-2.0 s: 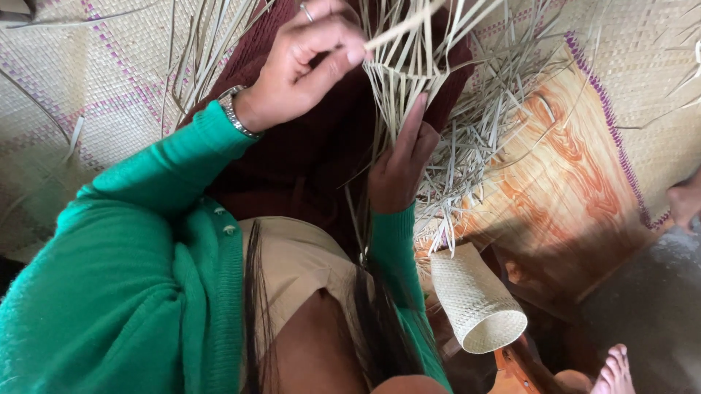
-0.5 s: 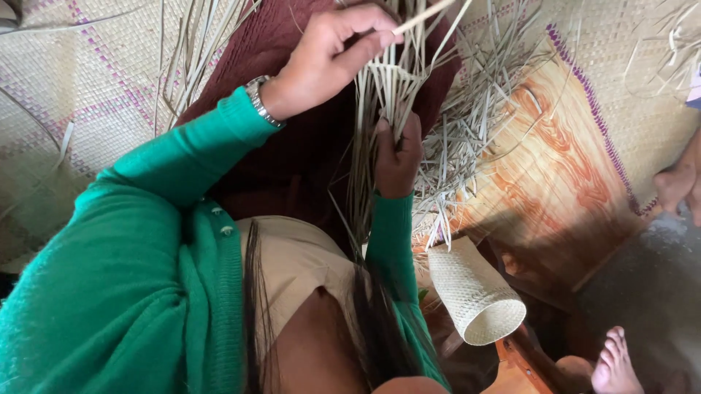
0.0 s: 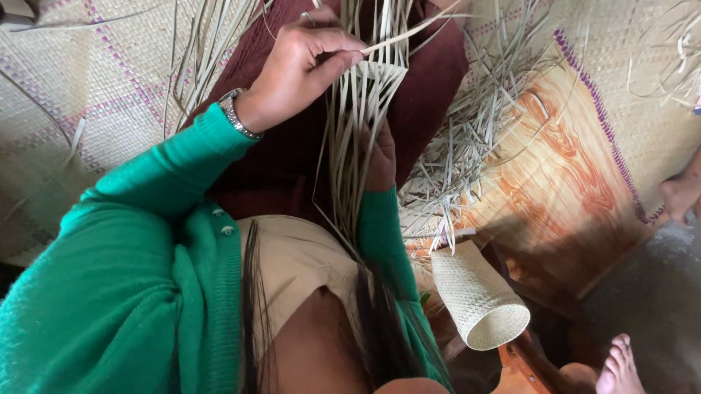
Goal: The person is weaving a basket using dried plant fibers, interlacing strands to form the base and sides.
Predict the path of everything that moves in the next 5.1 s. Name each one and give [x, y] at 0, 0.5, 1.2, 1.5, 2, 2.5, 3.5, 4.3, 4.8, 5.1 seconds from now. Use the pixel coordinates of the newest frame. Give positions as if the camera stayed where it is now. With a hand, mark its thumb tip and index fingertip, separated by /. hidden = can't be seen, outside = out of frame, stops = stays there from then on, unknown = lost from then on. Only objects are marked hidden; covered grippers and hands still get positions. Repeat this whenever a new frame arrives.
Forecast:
partly woven fiber basket piece: [378, 68] [388, 53] [391, 76] [387, 72] [386, 73] [385, 73] [368, 67] [372, 72] [376, 68] [376, 75]
left hand: [352, 55]/[364, 52] [354, 60]/[370, 44] [358, 68]/[372, 65] [353, 62]/[369, 56] [352, 64]/[369, 59] [353, 66]/[369, 63] [342, 50]/[341, 48] [366, 78]/[360, 73] [364, 64]/[358, 67] [373, 69]/[369, 70]
right hand: [364, 130]/[367, 104] [371, 175]/[409, 124] [369, 126]/[384, 93] [354, 117]/[374, 85] [358, 118]/[389, 84] [369, 119]/[402, 85] [394, 67]/[401, 65] [393, 80]/[397, 79] [385, 79]/[400, 73] [386, 75]/[392, 57]

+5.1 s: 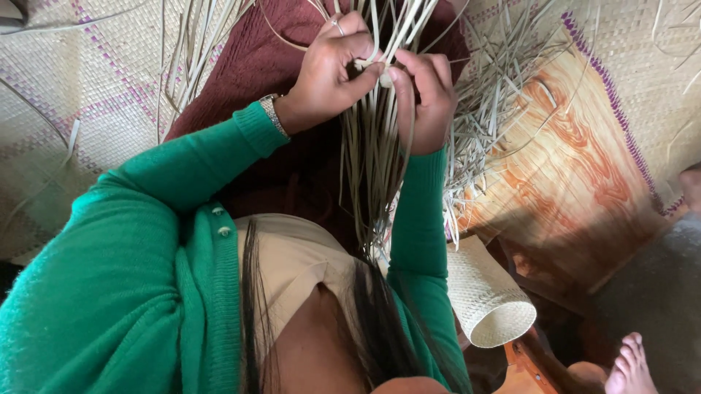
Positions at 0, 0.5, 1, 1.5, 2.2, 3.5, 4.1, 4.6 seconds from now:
partly woven fiber basket piece: [381, 71] [386, 69] [388, 75] [393, 79] [390, 78] [394, 85] stops
left hand: [378, 66]/[373, 66] [378, 72]/[374, 71] [382, 68]/[377, 72] [385, 81]/[383, 79] [384, 69]/[387, 72] [390, 88]/[386, 92] [389, 79]/[386, 85] [388, 79]/[385, 83]
right hand: [391, 71]/[397, 53] [387, 81]/[387, 78] [385, 93]/[389, 86] [424, 54]/[427, 55] [377, 110]/[379, 103] [408, 77]/[412, 74] [394, 111]/[394, 93] [393, 106]/[409, 97]

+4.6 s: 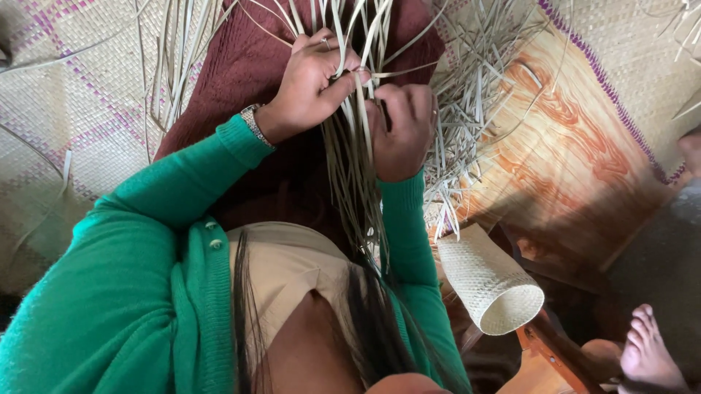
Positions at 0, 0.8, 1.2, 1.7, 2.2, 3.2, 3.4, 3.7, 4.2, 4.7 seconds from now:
left hand: [360, 75]/[356, 79] [365, 95]/[370, 92] [359, 93]/[366, 94] [368, 91]/[370, 89] [360, 79]/[358, 80] [369, 88]/[371, 78] [374, 98]/[375, 96] [370, 92]/[369, 91] [373, 79]/[376, 72] [373, 88]/[356, 91]
right hand: [367, 101]/[381, 91] [417, 74]/[426, 69] [380, 65]/[390, 74] [378, 64]/[387, 64] [363, 119]/[367, 114] [373, 112]/[375, 107] [378, 105]/[377, 98] [553, 77]/[543, 61] [373, 109]/[375, 102] [354, 120]/[355, 117]

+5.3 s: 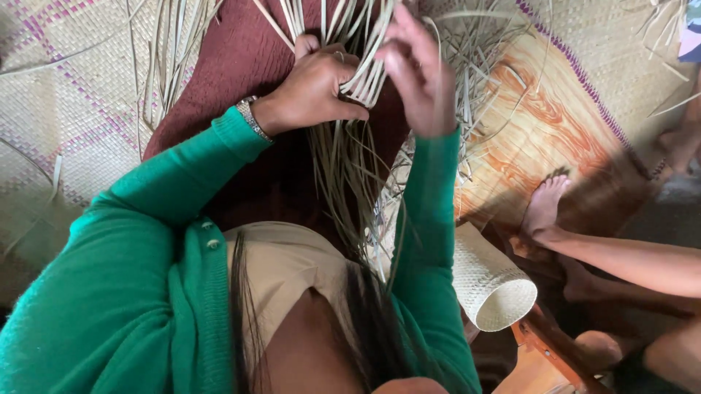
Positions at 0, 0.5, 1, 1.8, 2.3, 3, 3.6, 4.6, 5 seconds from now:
partly woven fiber basket piece: [353, 101] [347, 89] [348, 91] [349, 88] [348, 78] [334, 78] [326, 80] [328, 84] [331, 85]
left hand: [362, 116]/[345, 98] [349, 98]/[350, 45] [335, 94]/[349, 37] [337, 90]/[342, 80] [334, 74]/[332, 70] [305, 73]/[306, 70] [302, 76]/[313, 75] [315, 79]/[315, 79] [318, 84]/[322, 84]
right hand: [382, 64]/[394, 16] [349, 105]/[346, 81] [347, 105]/[351, 82] [351, 107]/[351, 77] [355, 86]/[362, 66] [351, 86]/[345, 65] [328, 86]/[328, 79] [328, 86]/[331, 80] [325, 102]/[324, 100]

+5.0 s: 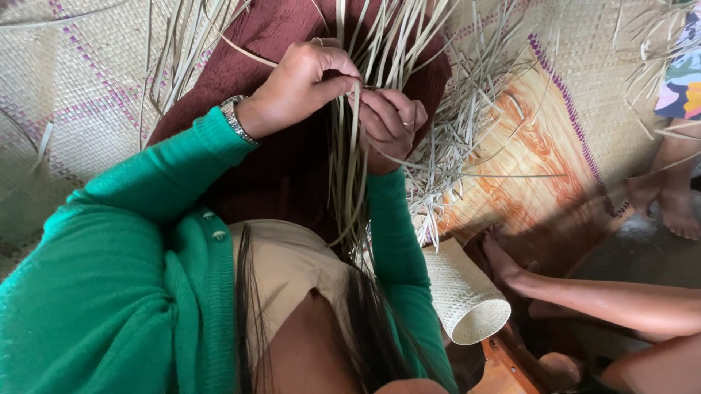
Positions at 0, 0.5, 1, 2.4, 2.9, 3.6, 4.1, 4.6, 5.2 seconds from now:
partly woven fiber basket piece: [361, 90] [369, 95] [370, 100] [371, 98] [356, 95] [362, 96] [371, 88] [379, 92] [371, 99]
left hand: [349, 86]/[354, 87] [360, 91]/[359, 91] [361, 97]/[365, 101] [364, 92]/[364, 96] [366, 84]/[363, 83] [359, 88]/[361, 85] [361, 81]/[356, 84] [356, 86]/[379, 61] [369, 77]/[366, 65]
right hand: [352, 105]/[351, 102] [377, 97]/[381, 89] [381, 96]/[386, 85] [375, 120]/[380, 118] [358, 111]/[367, 103] [347, 123]/[353, 123] [364, 224]/[363, 219] [416, 177]/[423, 157] [327, 142]/[384, 116]

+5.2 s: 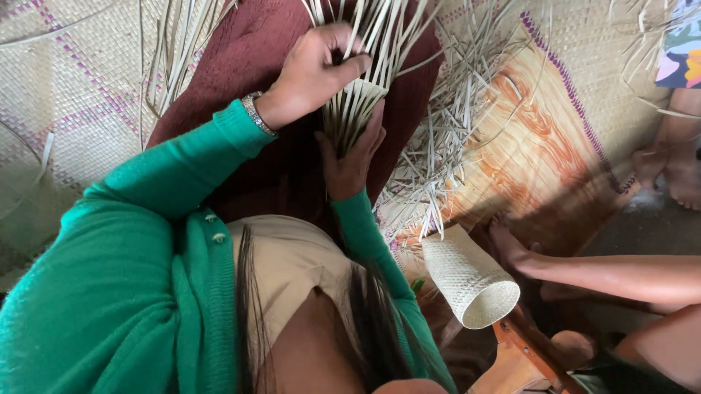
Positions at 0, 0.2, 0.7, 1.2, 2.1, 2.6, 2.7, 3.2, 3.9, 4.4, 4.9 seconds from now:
left hand: [361, 64]/[357, 51] [365, 69]/[353, 21] [367, 92]/[368, 80] [351, 83]/[364, 59] [347, 82]/[356, 45] [328, 100]/[337, 88] [332, 103]/[346, 86] [332, 113]/[335, 88] [342, 110]/[339, 112] [343, 105]/[353, 104] [345, 104]/[356, 102]
right hand: [321, 134]/[379, 105] [323, 135]/[379, 106] [339, 134]/[385, 101] [375, 120]/[386, 101] [368, 103]/[370, 109] [370, 106]/[371, 112] [369, 107]/[369, 113] [367, 105]/[368, 116] [366, 111]/[368, 119] [373, 113]/[367, 120] [374, 115]/[368, 125]

